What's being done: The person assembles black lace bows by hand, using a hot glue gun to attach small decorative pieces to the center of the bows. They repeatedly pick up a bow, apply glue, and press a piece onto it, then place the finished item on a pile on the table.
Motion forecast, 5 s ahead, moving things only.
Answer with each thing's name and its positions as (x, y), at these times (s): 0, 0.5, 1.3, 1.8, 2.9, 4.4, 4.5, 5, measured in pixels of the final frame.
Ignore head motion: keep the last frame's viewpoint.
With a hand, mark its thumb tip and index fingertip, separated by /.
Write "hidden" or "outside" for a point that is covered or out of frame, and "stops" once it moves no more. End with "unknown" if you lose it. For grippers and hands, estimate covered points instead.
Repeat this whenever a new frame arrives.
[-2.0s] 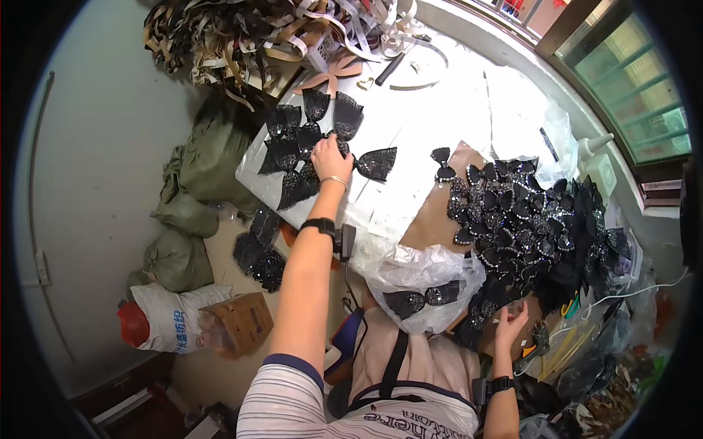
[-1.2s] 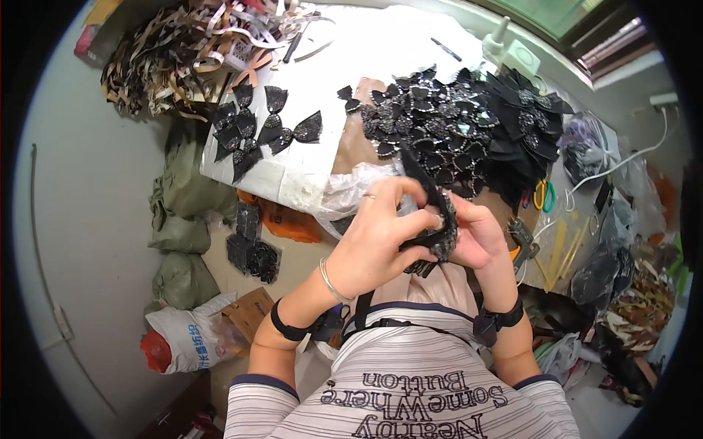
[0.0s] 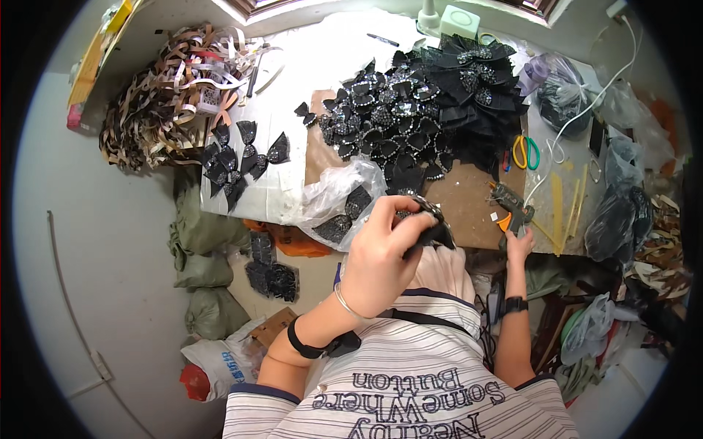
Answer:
hot glue gun: (514, 206) (518, 211) (466, 232) (482, 241) (509, 209) stops
black lace bow: (426, 223) (391, 198) (386, 189) (365, 189) (375, 202) (375, 239) (373, 246) (366, 264)
left hand: (418, 244)/(426, 218) (386, 206)/(386, 174) (385, 199)/(379, 175) (374, 216)/(380, 207) (371, 210)/(374, 197) (390, 261)/(376, 249) (389, 265)/(373, 255) (396, 278)/(377, 271)
right hand: (508, 231)/(526, 226) (505, 235)/(502, 223) (457, 277)/(457, 257) (476, 295)/(471, 262) (504, 235)/(501, 222) (397, 247)/(409, 180) (396, 254)/(387, 205) (387, 251)/(381, 236)

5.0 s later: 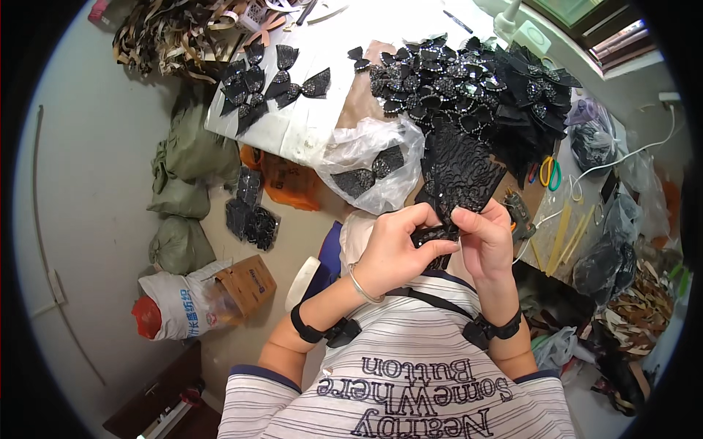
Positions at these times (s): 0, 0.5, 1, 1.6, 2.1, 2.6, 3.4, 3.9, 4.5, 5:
hot glue gun: (521, 217) (521, 217) (521, 217) (521, 217) (521, 217) (521, 217) (521, 217) (521, 217) (523, 220) (563, 264)
black lace bow: (448, 222) (449, 223) (468, 238) (437, 188) (441, 169) (441, 169) (441, 169) (441, 169) (441, 169) hidden
black lace bow: (301, 89) (301, 89) (301, 89) (301, 89) (299, 90) (369, 114) (471, 167) (518, 182) (515, 181) (504, 181)
left hand: (452, 247)/(432, 235) (447, 241)/(444, 232) (467, 258)/(455, 249) (430, 201)/(428, 191) (303, 107)/(301, 87) (371, 135)/(374, 116) (439, 188)/(447, 145) (464, 210)/(455, 140) (466, 228)/(478, 232) (458, 239)/(470, 241)
right hand: (459, 214)/(456, 198) (456, 206)/(455, 198) (475, 228)/(471, 221) (445, 179)/(445, 178) (460, 184)/(479, 174) (405, 122)/(393, 122) (476, 197)/(471, 185) (512, 225)/(506, 211) (513, 234)/(512, 230) (541, 312)/(555, 260)

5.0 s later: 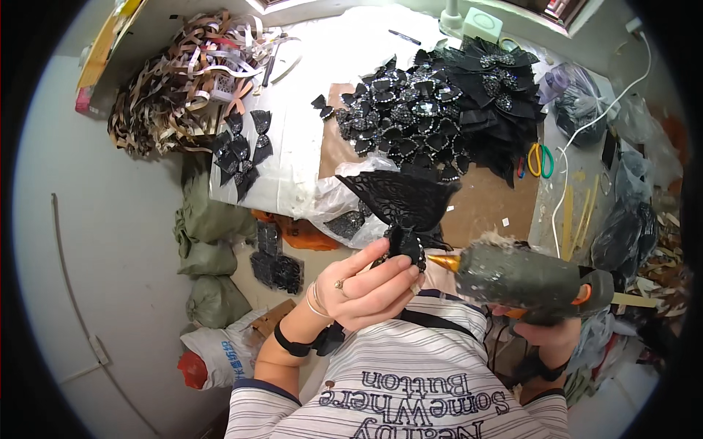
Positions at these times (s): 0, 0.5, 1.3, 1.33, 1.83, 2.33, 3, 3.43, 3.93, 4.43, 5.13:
hot glue gun: (522, 283) (503, 272) (495, 261) (492, 257) (475, 243) (466, 243) (511, 222) (508, 214) stops
black lace bow: (404, 233) (397, 249) (385, 173) (384, 173) (395, 169) (397, 171) (410, 197) (436, 236) (416, 233) (424, 244) (421, 240)
left hand: (400, 280)/(410, 281) (401, 289)/(407, 295) (376, 186)/(365, 173) (376, 186)/(365, 174) (389, 184)/(381, 173) (385, 187)/(377, 174) (400, 208)/(409, 203) (434, 264)/(453, 257) (401, 239)/(394, 204) (425, 255)/(421, 227) (415, 249)/(414, 231)
right hand: (519, 329)/(524, 274) (513, 315)/(508, 279) (481, 316)/(483, 281) (481, 314)/(481, 281) (462, 293)/(459, 266) (458, 288)/(458, 269) (505, 240)/(503, 235) (470, 251)/(448, 223) (441, 257)/(423, 229) (414, 267)/(414, 251) (409, 276)/(410, 255)

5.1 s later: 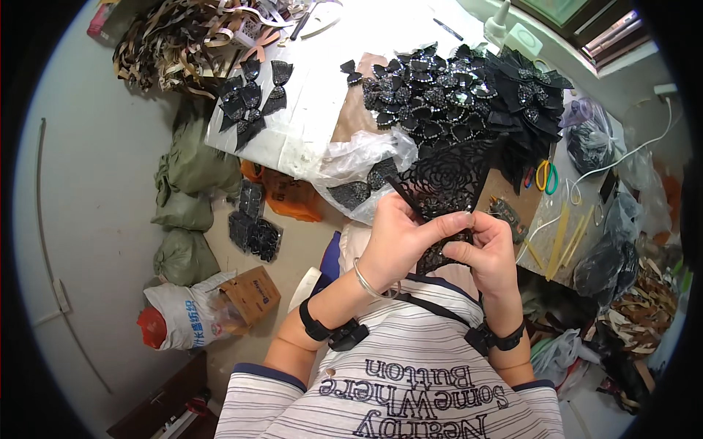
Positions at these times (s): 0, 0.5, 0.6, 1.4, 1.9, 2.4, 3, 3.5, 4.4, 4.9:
black lace bow: (445, 219) (443, 206) (461, 198) (445, 209) (455, 214) (431, 232) (433, 194) (434, 177) stops
black lace bow: (279, 86) (279, 86) (279, 86) (279, 86) (279, 86) (279, 86) (279, 86) (277, 85) (363, 134) (474, 186)
left hand: (463, 220)/(462, 202) (359, 169)/(348, 149) (310, 152)/(301, 138) (406, 185)/(423, 191) (446, 201)/(449, 191) (425, 230)/(425, 211) (437, 190)/(423, 181) (277, 106)/(273, 106) (369, 179)/(363, 117) (471, 226)/(435, 107)
right hand: (444, 249)/(446, 229) (456, 231)/(450, 222) (467, 217)/(462, 210) (459, 231)/(453, 221) (446, 240)/(444, 232) (424, 254)/(427, 247) (434, 209)/(446, 207) (507, 217)/(508, 220) (379, 123)/(373, 134) (474, 175)/(464, 184)

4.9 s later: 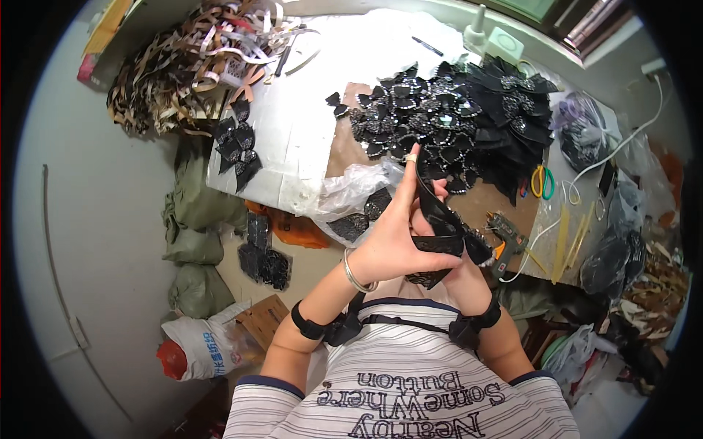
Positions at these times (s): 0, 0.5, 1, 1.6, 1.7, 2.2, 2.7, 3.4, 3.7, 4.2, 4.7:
hot glue gun: (506, 234) (506, 234) (506, 234) (506, 234) (508, 239) (520, 239) (501, 256) (521, 247) (510, 229) stops
black lace bow: (448, 236) (494, 241) (482, 237) (457, 229) (454, 223) (445, 216) (419, 203) (417, 196) (430, 211) (434, 206) (393, 217)
left hand: (454, 263)/(413, 150) (462, 264)/(472, 237) (450, 260)/(470, 240) (433, 233)/(420, 231) (432, 223)/(419, 218) (422, 218)/(420, 200) (413, 214)/(399, 195) (402, 200)/(403, 187) (408, 210)/(417, 199) (388, 228)/(403, 214) (337, 252)/(348, 224)
right hand: (454, 215)/(444, 226) (508, 211)/(465, 204) (506, 232)/(460, 223) (521, 239)/(511, 238) (513, 251)/(520, 252) (507, 271)/(511, 245) (481, 297)/(481, 273) (505, 280)/(500, 259) (505, 242)/(501, 240) (450, 234)/(443, 193) (398, 215)/(388, 207)

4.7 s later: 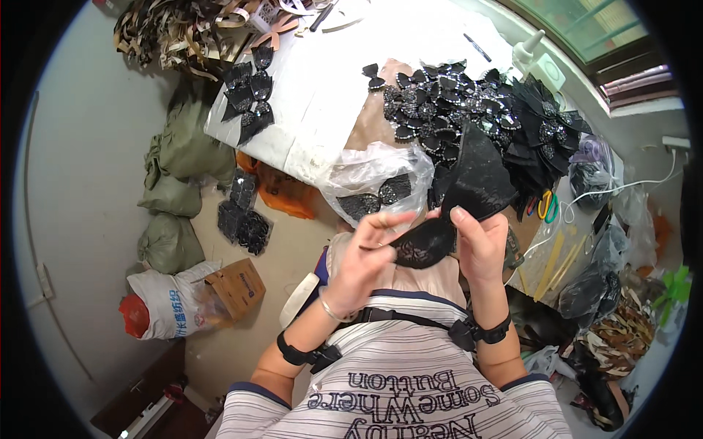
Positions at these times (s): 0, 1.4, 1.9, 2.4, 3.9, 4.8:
hot glue gun: (513, 250) (513, 250) (513, 250) (513, 250) (506, 246) (519, 282)
black lace bow: (450, 214) (352, 142) (329, 132) stops
black lace bow: (257, 117) (267, 117) (307, 115) (434, 194) (514, 258) (504, 207)
left hand: (384, 239)/(394, 209) (287, 109)/(268, 102) (323, 139)/(309, 108) (407, 203)/(417, 174) (480, 278)/(512, 272) (478, 213)/(468, 186)
right hand: (457, 213)/(445, 201) (352, 135)/(355, 133) (321, 159)/(319, 124) (435, 214)/(432, 200) (494, 264)/(497, 261) (491, 315)/(500, 293)

